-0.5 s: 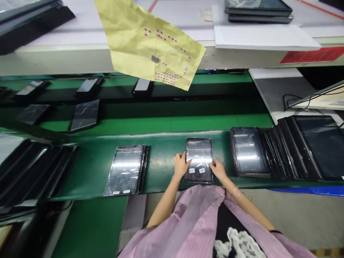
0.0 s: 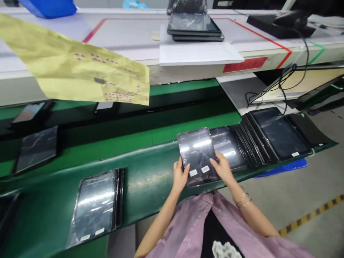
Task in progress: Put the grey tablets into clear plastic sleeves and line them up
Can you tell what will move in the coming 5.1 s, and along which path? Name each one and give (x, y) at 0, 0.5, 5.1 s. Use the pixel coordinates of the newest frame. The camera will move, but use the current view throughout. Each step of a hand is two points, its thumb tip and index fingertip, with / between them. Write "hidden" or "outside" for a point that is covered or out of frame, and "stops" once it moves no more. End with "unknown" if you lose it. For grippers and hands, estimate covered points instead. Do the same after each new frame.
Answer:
grey tablet in clear sleeve: (198, 156) (234, 144) (180, 151)
grey tablet in clear sleeve: (37, 149) hidden (131, 177)
left hand: (188, 165)/(183, 156) (215, 153)/(208, 145) (175, 194)/(174, 193)
right hand: (210, 158)/(211, 152) (232, 143)/(233, 140) (182, 167)/(185, 163)

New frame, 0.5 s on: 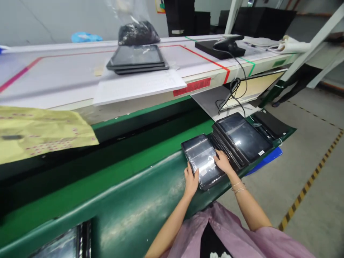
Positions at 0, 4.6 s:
grey tablet in clear sleeve: (205, 162) (135, 197)
left hand: (197, 170)/(189, 162) (156, 236)/(155, 235)
right hand: (211, 155)/(213, 151) (162, 197)/(167, 189)

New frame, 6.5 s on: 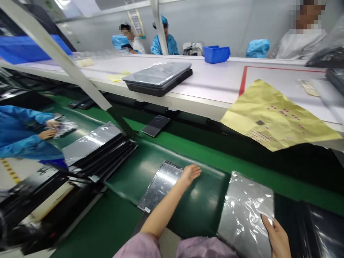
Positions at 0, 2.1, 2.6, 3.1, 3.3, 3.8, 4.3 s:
grey tablet in clear sleeve: hidden hidden hidden (247, 220) (260, 222) hidden hidden
grey tablet in clear sleeve: (156, 125) (196, 198) (201, 201) (205, 217) (226, 218) hidden hidden
left hand: (197, 162)/(198, 162) (195, 194)/(190, 190) (199, 205)/(185, 191) (199, 202)/(195, 189) (208, 200)/(201, 177) outside outside/(227, 227)

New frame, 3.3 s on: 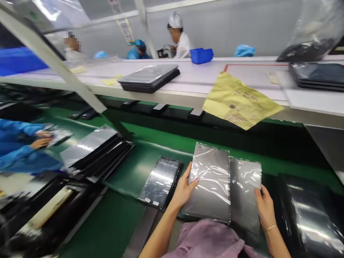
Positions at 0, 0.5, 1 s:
grey tablet in clear sleeve: (209, 183) (289, 187) (297, 192)
left hand: (198, 179)/(192, 163) (241, 213)/(256, 203) (228, 204)/(198, 170)
right hand: (255, 187)/(254, 184) (309, 227)/(312, 209) (318, 241)/(318, 214)

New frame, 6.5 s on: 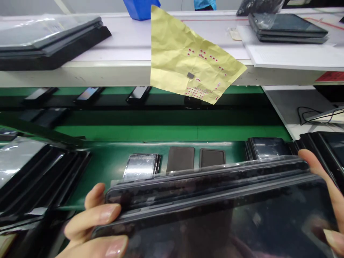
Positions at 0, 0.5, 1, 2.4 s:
grey tablet in clear sleeve: hidden hidden (216, 143) (214, 171)
grey tablet in clear sleeve: hidden hidden (201, 169) (183, 169)

